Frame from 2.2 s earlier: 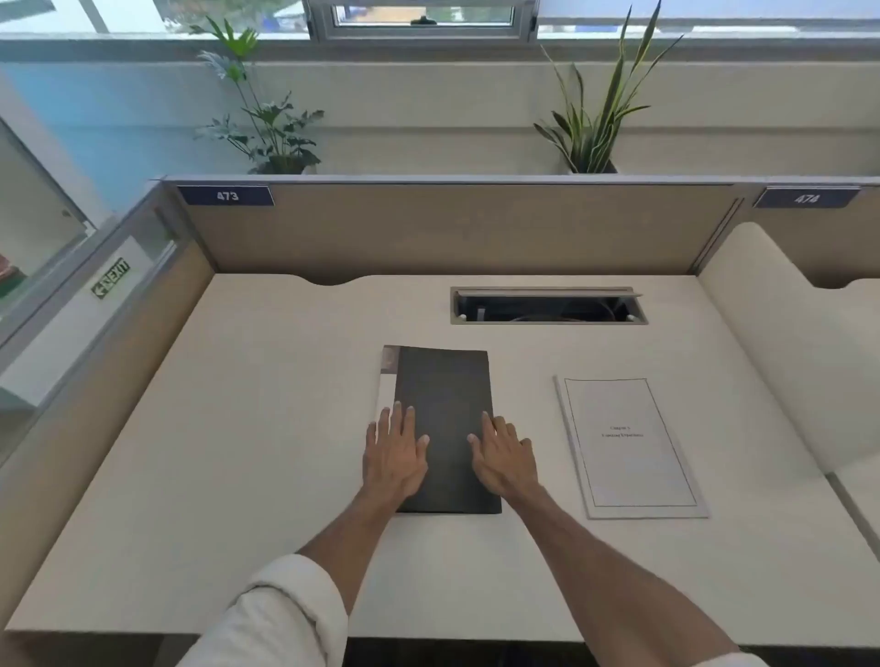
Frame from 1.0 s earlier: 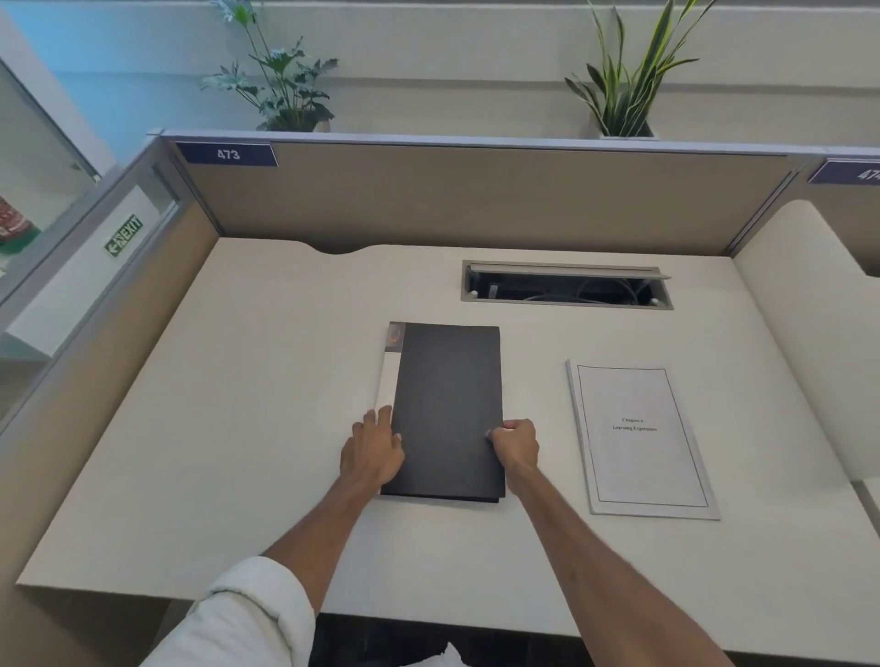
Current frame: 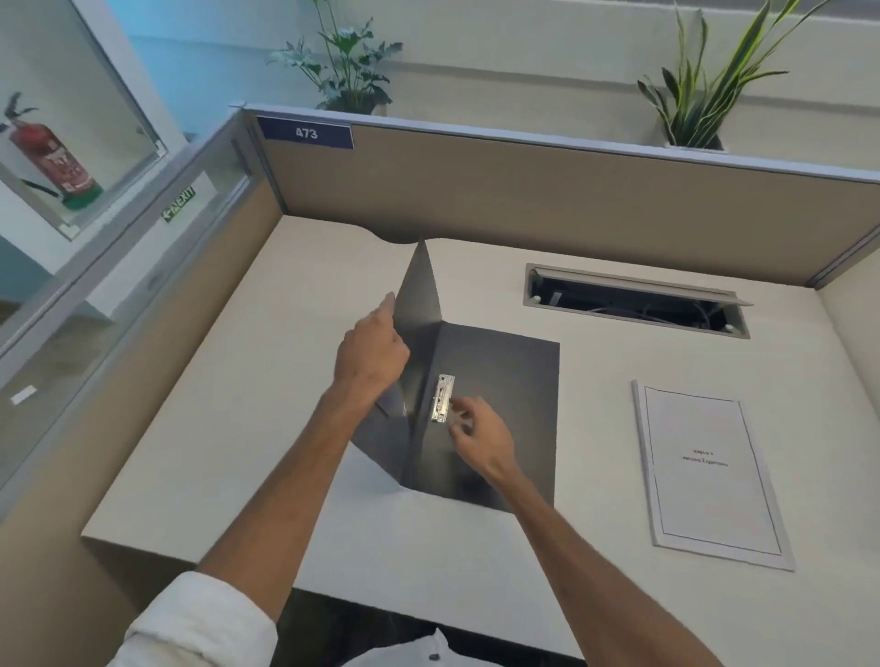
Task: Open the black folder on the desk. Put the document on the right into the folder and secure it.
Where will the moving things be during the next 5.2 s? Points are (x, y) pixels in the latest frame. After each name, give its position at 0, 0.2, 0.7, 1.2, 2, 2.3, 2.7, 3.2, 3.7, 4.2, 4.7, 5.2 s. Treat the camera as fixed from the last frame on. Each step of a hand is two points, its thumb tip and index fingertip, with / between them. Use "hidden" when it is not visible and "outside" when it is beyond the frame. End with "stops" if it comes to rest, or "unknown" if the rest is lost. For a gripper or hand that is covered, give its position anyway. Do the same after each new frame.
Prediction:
black folder: (443, 399) (433, 400) (426, 406) stops
left hand: (391, 334)/(387, 291) (356, 352)/(342, 292) (338, 379)/(310, 348) (360, 390)/(344, 357) (443, 415)/(436, 367) (445, 415)/(437, 367) (445, 404)/(438, 370) (449, 387)/(451, 382) (453, 357)/(451, 357) (449, 374)/(454, 349) (527, 399)/(523, 365) (647, 457)/(640, 422)
right hand: (452, 420)/(451, 402) (444, 445)/(448, 400) (446, 447)/(455, 405) (450, 446)/(458, 404) (488, 410)/(506, 376) (489, 410)/(506, 376) (490, 409)/(506, 377) (491, 410)/(506, 376) (490, 409)/(506, 375) (491, 410)/(507, 376) (567, 431)/(579, 393) (721, 480)/(735, 443)

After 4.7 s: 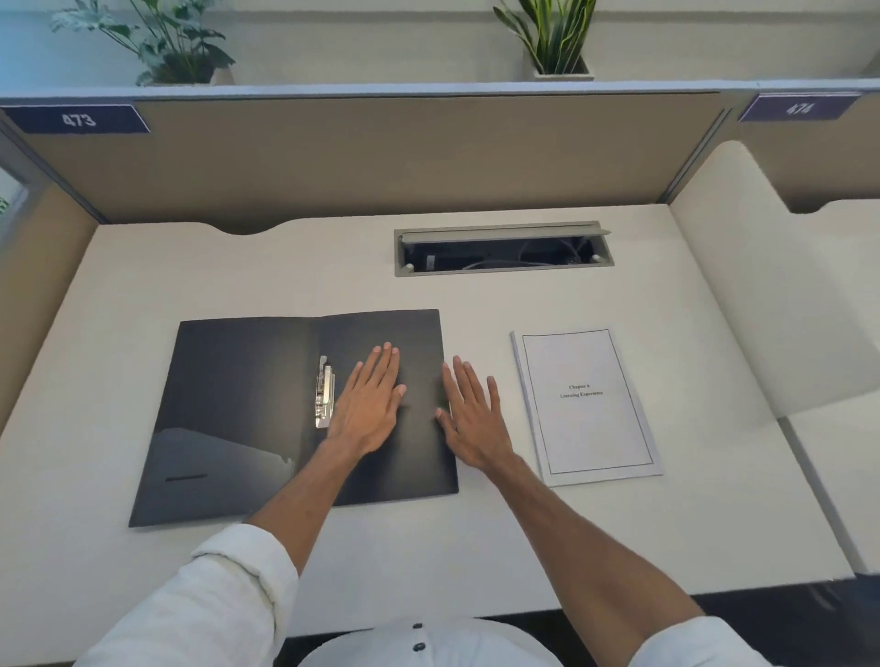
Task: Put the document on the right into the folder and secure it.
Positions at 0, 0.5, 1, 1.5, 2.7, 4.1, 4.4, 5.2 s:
white printed document: (584, 403) (584, 403) (582, 405) (586, 405) (418, 388) (382, 399) stops
left hand: (398, 382)/(390, 346) (523, 410)/(515, 375) (545, 411)/(526, 397) (539, 410)/(526, 400) (341, 415)/(346, 399) (306, 450)/(312, 465) (308, 454)/(308, 473) (319, 454)/(315, 451)
right hand: (443, 404)/(450, 362) (592, 413)/(601, 375) (641, 399)/(650, 392) (642, 401)/(639, 393) (471, 393)/(467, 397) (431, 397)/(441, 392) (436, 401)/(442, 396) (441, 400)/(443, 403)

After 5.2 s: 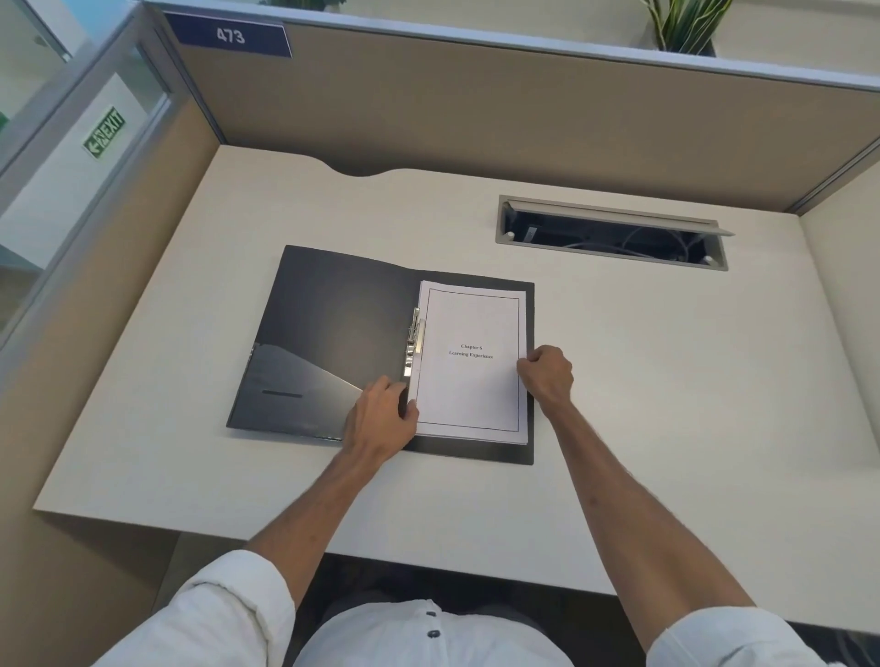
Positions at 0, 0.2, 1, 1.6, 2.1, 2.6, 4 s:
left hand: (412, 398)/(405, 395) (414, 406)/(411, 392) (427, 437)/(415, 367) (421, 436)/(425, 368) (424, 443)/(455, 392) (421, 422)/(437, 376) (408, 395)/(410, 395)
right hand: (534, 373)/(533, 376) (534, 369)/(533, 368) (469, 299)/(460, 280) (472, 295)/(463, 283) (470, 296)/(464, 285) (485, 287)/(476, 271) (545, 403)/(535, 400)

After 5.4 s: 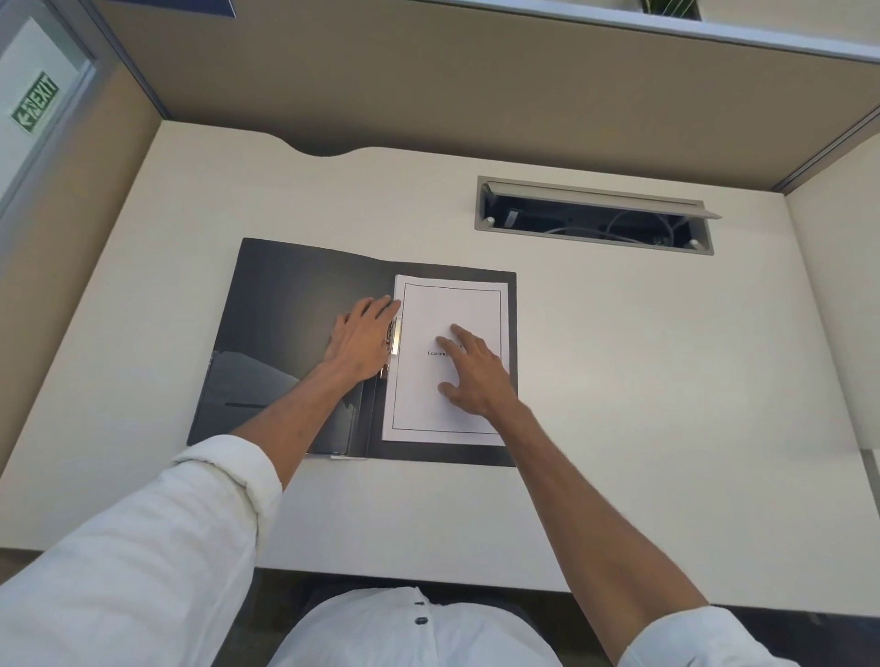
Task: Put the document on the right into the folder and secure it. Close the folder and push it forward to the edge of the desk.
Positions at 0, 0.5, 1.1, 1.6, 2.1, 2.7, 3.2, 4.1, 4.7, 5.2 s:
black folder: (362, 352) (362, 352) (362, 352) (362, 352) (362, 352) (369, 359) (351, 358) (462, 370) (461, 371) (455, 364)
left hand: (374, 337)/(393, 297) (382, 327)/(383, 324) (385, 361)/(370, 322) (388, 366)/(372, 324) (364, 363)/(357, 327) (217, 360)/(204, 341) (189, 330)/(209, 297) (450, 394)/(446, 348) (431, 413)/(427, 363) (425, 402)/(417, 357)
right hand: (441, 383)/(443, 336) (441, 384)/(443, 336) (442, 384)/(444, 336) (443, 383)/(444, 335) (440, 381)/(443, 335) (322, 386)/(315, 339) (308, 379)/(312, 323) (501, 349)/(493, 355) (508, 407)/(511, 370) (464, 407)/(478, 358)

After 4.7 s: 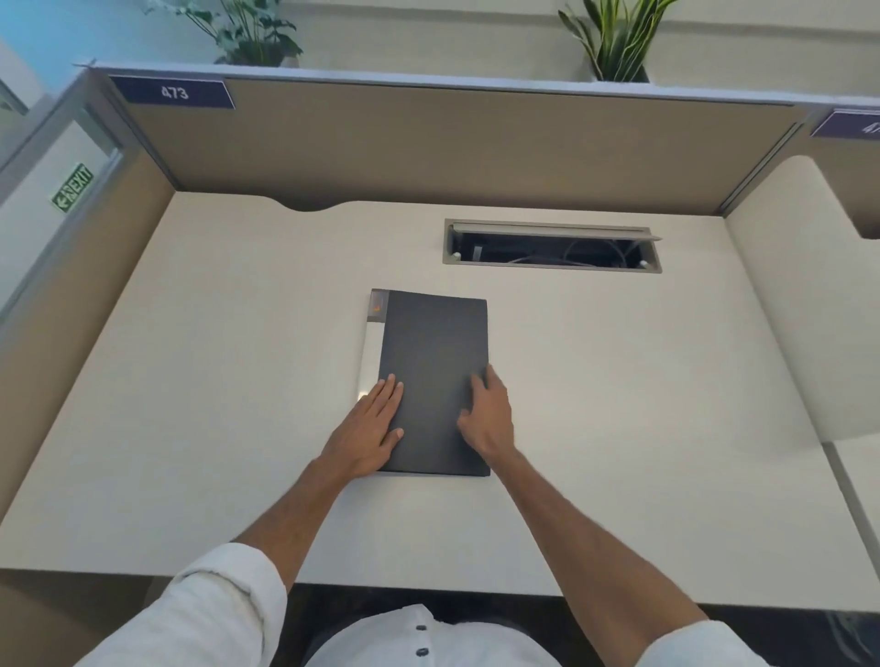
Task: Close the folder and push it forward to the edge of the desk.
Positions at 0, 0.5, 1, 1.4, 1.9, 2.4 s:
black folder: (426, 382) (420, 377) (398, 362) (371, 326) (371, 280) (376, 260)
left hand: (400, 422)/(396, 378) (395, 413)/(388, 373) (366, 403)/(360, 362) (342, 364)/(334, 327) (343, 314)/(338, 282) (350, 293)/(346, 262)
right hand: (470, 413)/(474, 381) (430, 415)/(443, 371) (398, 399)/(410, 356) (371, 359)/(382, 320) (369, 311)/(382, 277) (374, 290)/(389, 258)

